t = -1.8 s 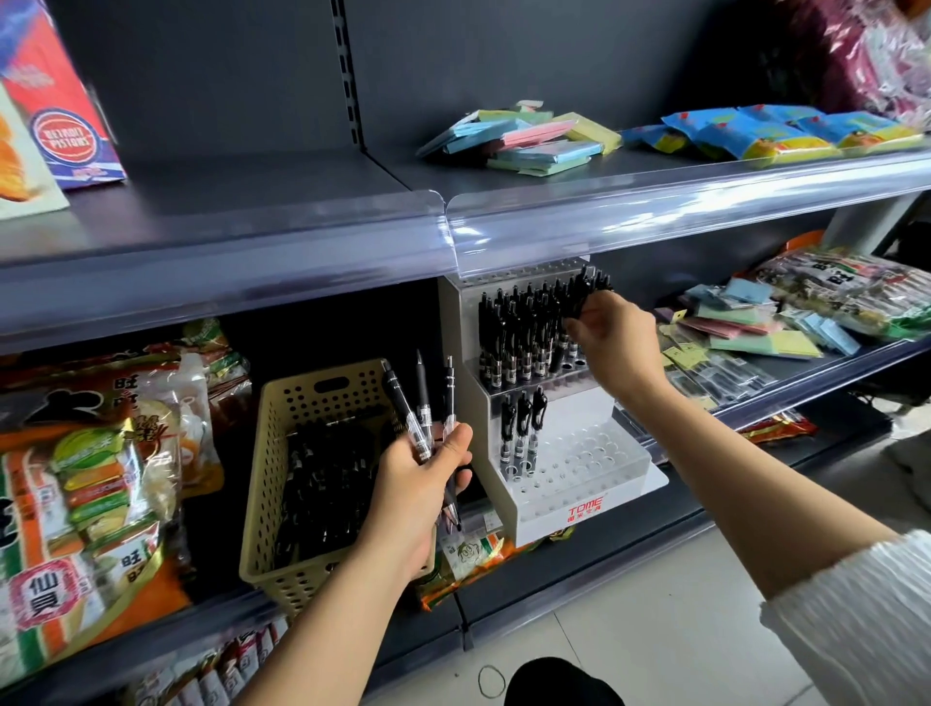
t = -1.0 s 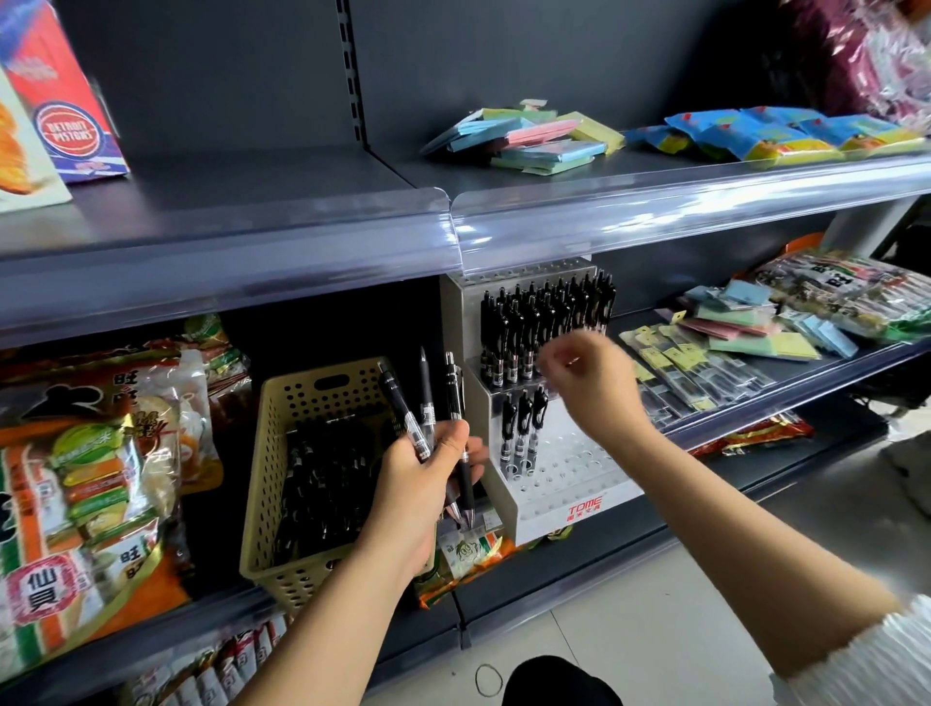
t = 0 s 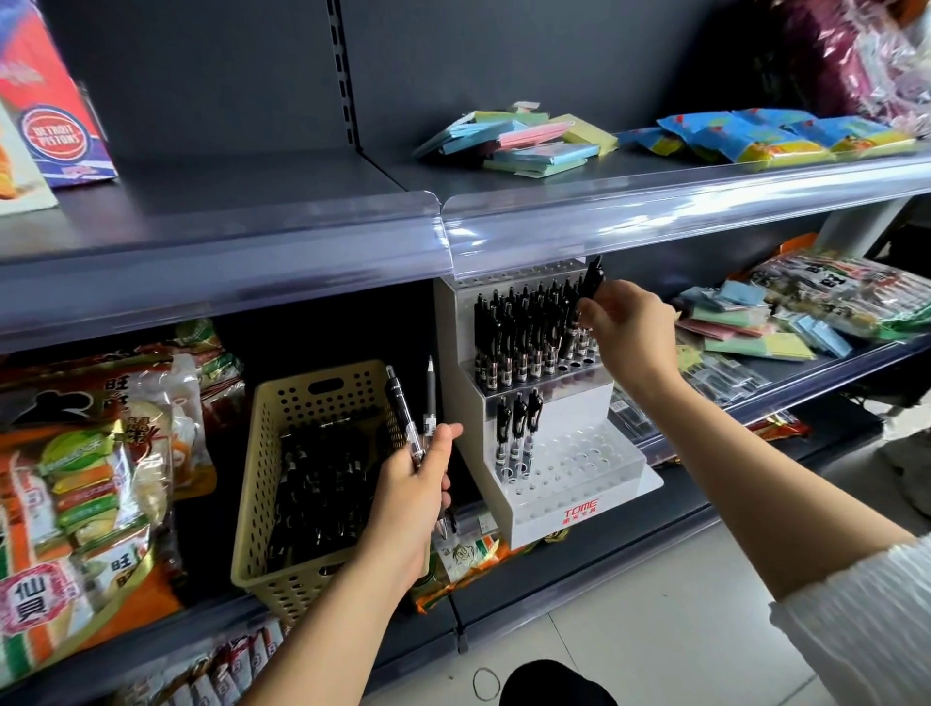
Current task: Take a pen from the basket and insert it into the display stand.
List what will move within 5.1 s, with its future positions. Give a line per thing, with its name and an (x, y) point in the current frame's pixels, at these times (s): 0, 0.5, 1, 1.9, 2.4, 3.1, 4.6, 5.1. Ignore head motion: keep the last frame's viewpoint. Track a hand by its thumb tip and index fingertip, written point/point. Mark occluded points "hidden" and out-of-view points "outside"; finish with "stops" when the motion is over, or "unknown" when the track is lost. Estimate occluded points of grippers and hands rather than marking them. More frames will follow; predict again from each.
black gel pen: (585, 306) (580, 322) (579, 325) hidden hidden hidden hidden hidden
black gel pen: (413, 438) (408, 439) (408, 435) (502, 465) (625, 314) (594, 326) hidden hidden
black gel pen: (431, 428) (427, 428) (433, 426) (466, 437) (440, 435) (424, 431) (619, 304) (597, 319)
left hand: (443, 420)/(461, 420) (439, 419)/(449, 428) (441, 421)/(450, 421) (506, 439)/(520, 453) (470, 429)/(497, 435) (458, 420)/(473, 418) (447, 470)/(427, 454) (454, 491)/(425, 470)
right hand: (586, 296)/(587, 302) (572, 316)/(578, 325) (574, 341)/(580, 330) (522, 430)/(503, 410) (604, 340)/(617, 333) (586, 350)/(588, 363) (624, 296)/(626, 298) (595, 326)/(599, 336)

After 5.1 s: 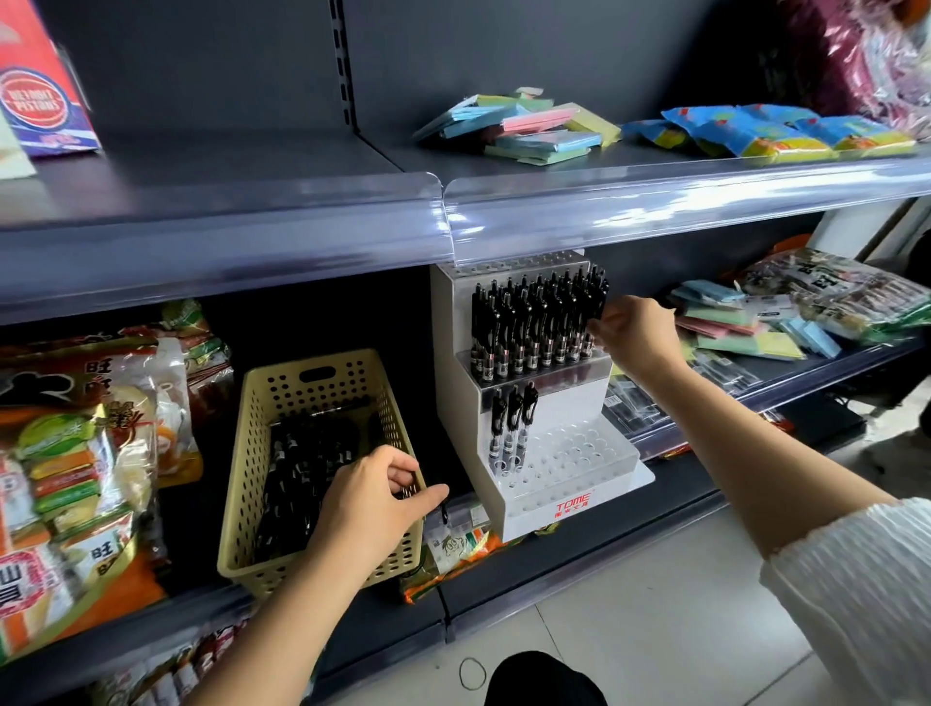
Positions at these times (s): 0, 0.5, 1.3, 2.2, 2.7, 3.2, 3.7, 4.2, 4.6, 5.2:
bunch of black gel pens: hidden hidden hidden (330, 446) (331, 439) (370, 466) (356, 460) (385, 446) (431, 431) (444, 442)
black gel pen: hidden hidden hidden hidden hidden hidden (439, 398) (449, 428) (497, 440) (634, 293)
left hand: (447, 483)/(419, 461) (403, 453)/(389, 453) (228, 488)/(229, 469) (222, 474)/(227, 458) (301, 411)/(337, 438) (365, 406)/(391, 430) (371, 400)/(378, 418) (428, 398)/(418, 425) (482, 403)/(455, 421) (466, 401)/(475, 414)
right hand: (594, 320)/(596, 330) (519, 358)/(524, 338) (292, 459)/(319, 456) (322, 450)/(314, 462) (304, 445)/(304, 451) (348, 446)/(343, 478) (425, 427)/(410, 440) (450, 455)/(446, 465) (490, 437)/(481, 444) (627, 294)/(634, 290)

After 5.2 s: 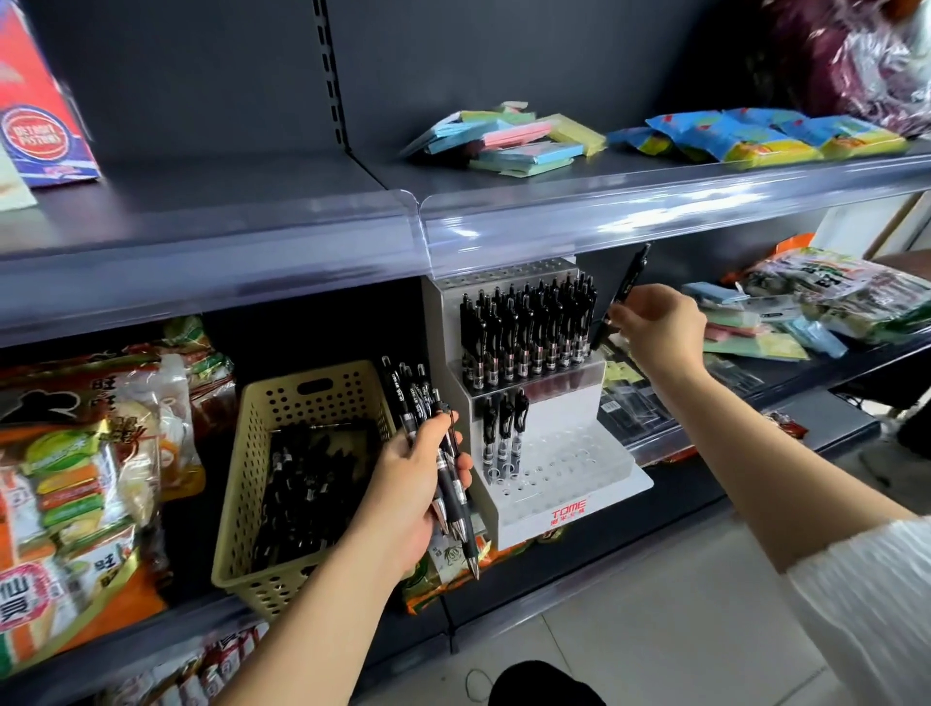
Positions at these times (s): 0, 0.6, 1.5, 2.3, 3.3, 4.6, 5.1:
black gel pen: (620, 298) (591, 322) (591, 321) (591, 321) hidden hidden hidden
black gel pen: hidden (457, 474) (550, 403) (530, 428) stops
black gel pen: hidden hidden hidden (451, 463) (565, 391) (546, 422) (546, 422)
black gel pen: hidden hidden hidden hidden hidden (482, 484) (528, 465)
left hand: (452, 409)/(462, 423) (461, 415)/(457, 421) (461, 436)/(462, 441) (464, 445)/(457, 443) (477, 436)/(470, 451) (505, 443)/(489, 440) (503, 435)/(504, 452)
right hand: (614, 300)/(621, 296) (584, 338)/(599, 326) (544, 396)/(543, 394) (530, 430)/(539, 440) (553, 383)/(554, 390) (488, 468)/(484, 462) (537, 453)/(534, 458)

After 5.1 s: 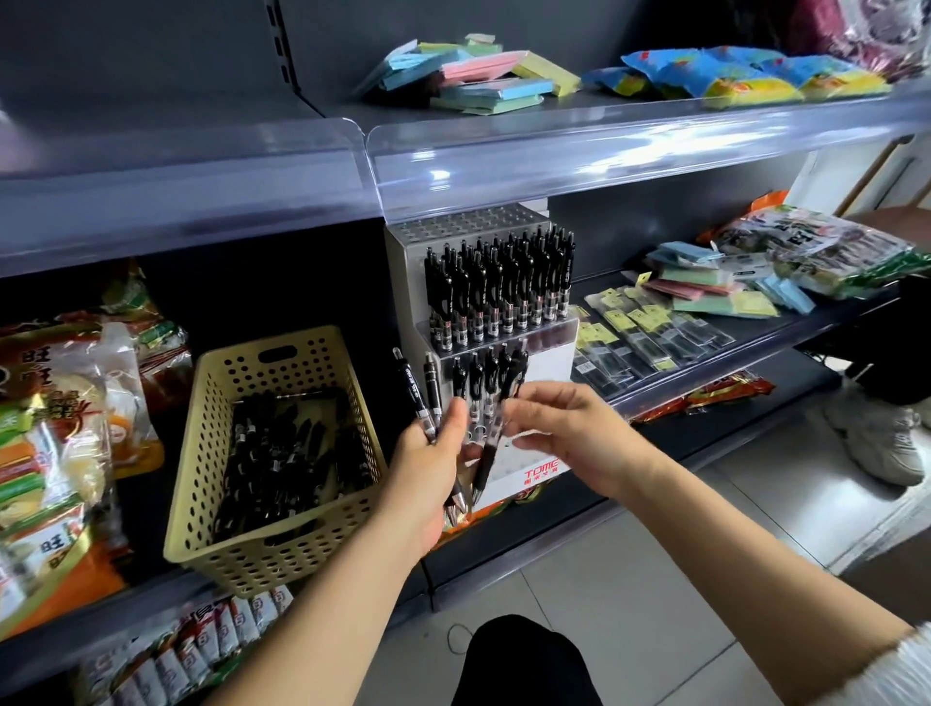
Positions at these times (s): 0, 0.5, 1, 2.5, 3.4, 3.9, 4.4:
black gel pen: (498, 425) (551, 344) (537, 351) (531, 379) stops
black gel pen: (438, 422) (418, 422) (419, 413) (575, 329) (544, 374) stops
black gel pen: (426, 425) (400, 420) (393, 410) (436, 423) (441, 403) (456, 402) (501, 420)
left hand: (471, 395)/(473, 413) (434, 401)/(438, 419) (431, 387)/(439, 389) (466, 396)/(478, 406) (443, 403)/(461, 389) (463, 410)/(465, 386) (504, 423)/(503, 405)
right hand: (506, 412)/(503, 417) (550, 339)/(549, 343) (534, 342)/(538, 351) (573, 317)/(566, 327) (550, 370)/(551, 376) (547, 370)/(557, 384) (502, 404)/(502, 408)

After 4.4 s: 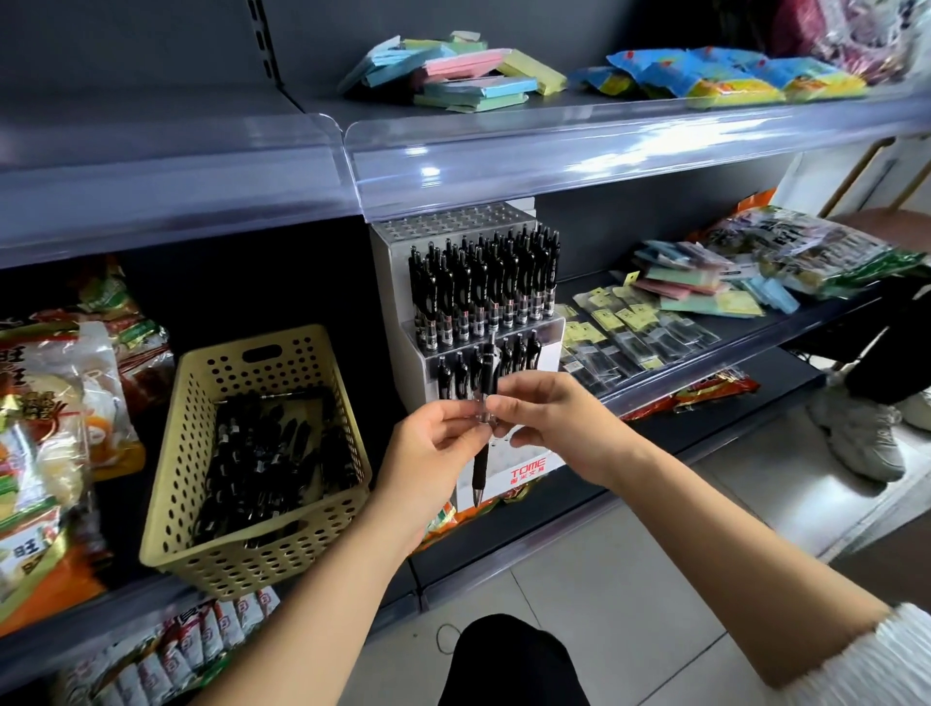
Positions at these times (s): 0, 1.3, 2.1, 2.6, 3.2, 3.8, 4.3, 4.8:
olive perforated plastic basket: (253, 456) (253, 456) (274, 455) (260, 456) (274, 450) (257, 455) stops
black gel pen: (484, 419) (542, 368) hidden hidden hidden hidden hidden hidden
bunch of black gel pens: hidden hidden hidden hidden (262, 462) (278, 387) (356, 369) (333, 389)
left hand: (488, 423)/(486, 404) (381, 427)/(354, 406) (170, 460)/(179, 464) (157, 465)/(166, 459) (160, 460)/(167, 454) (273, 437)/(245, 374) (250, 470)/(258, 437) (330, 405)/(340, 414)
right hand: (486, 403)/(485, 408) (550, 356)/(558, 344) (257, 429)/(282, 421) (216, 467)/(247, 471) (250, 425)/(243, 424) (274, 341)/(266, 336) (357, 336)/(341, 325) (337, 401)/(319, 394)

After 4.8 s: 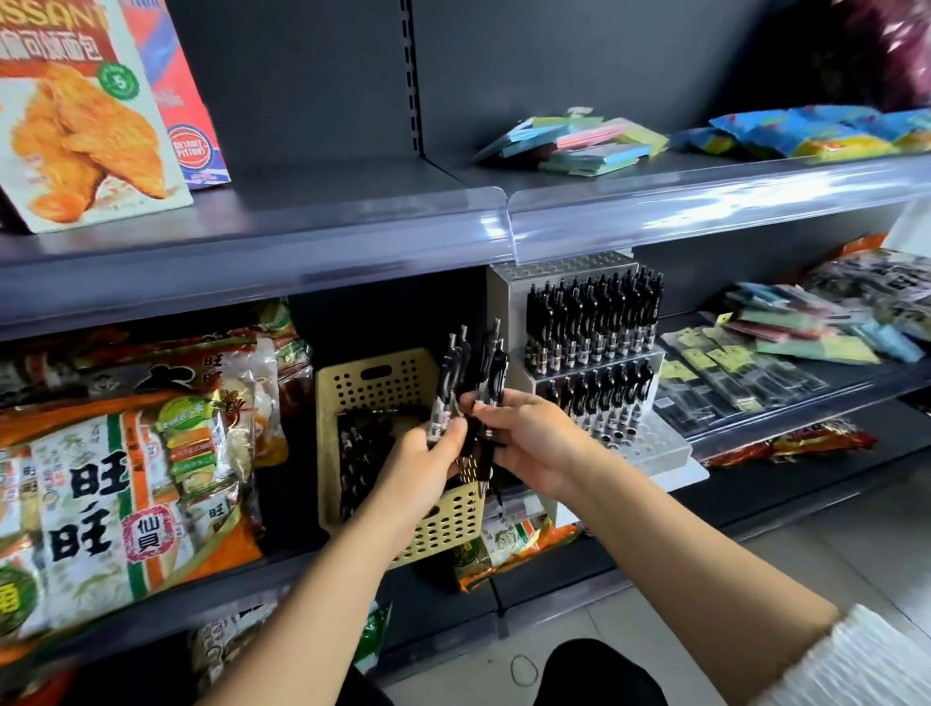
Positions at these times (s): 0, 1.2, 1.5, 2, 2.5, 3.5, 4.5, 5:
bunch of black gel pens: (468, 400) (557, 409) (553, 407) (549, 408) (533, 426) (480, 402) (526, 435) (522, 429)
black gel pen: hidden (685, 366) (663, 377) (655, 385) stops
left hand: (470, 412)/(467, 423) (569, 420)/(574, 426) (563, 419)/(574, 425) (558, 423)/(565, 432) (551, 441)/(556, 436) (493, 403)/(504, 409) (563, 442)/(561, 431) (538, 432)/(549, 428)
right hand: (472, 410)/(458, 403) (679, 365)/(676, 366) (658, 377)/(664, 391) (666, 390)/(670, 378) (565, 404)/(575, 412) (559, 410)/(566, 409) (555, 419)/(572, 434) (581, 408)/(582, 411)

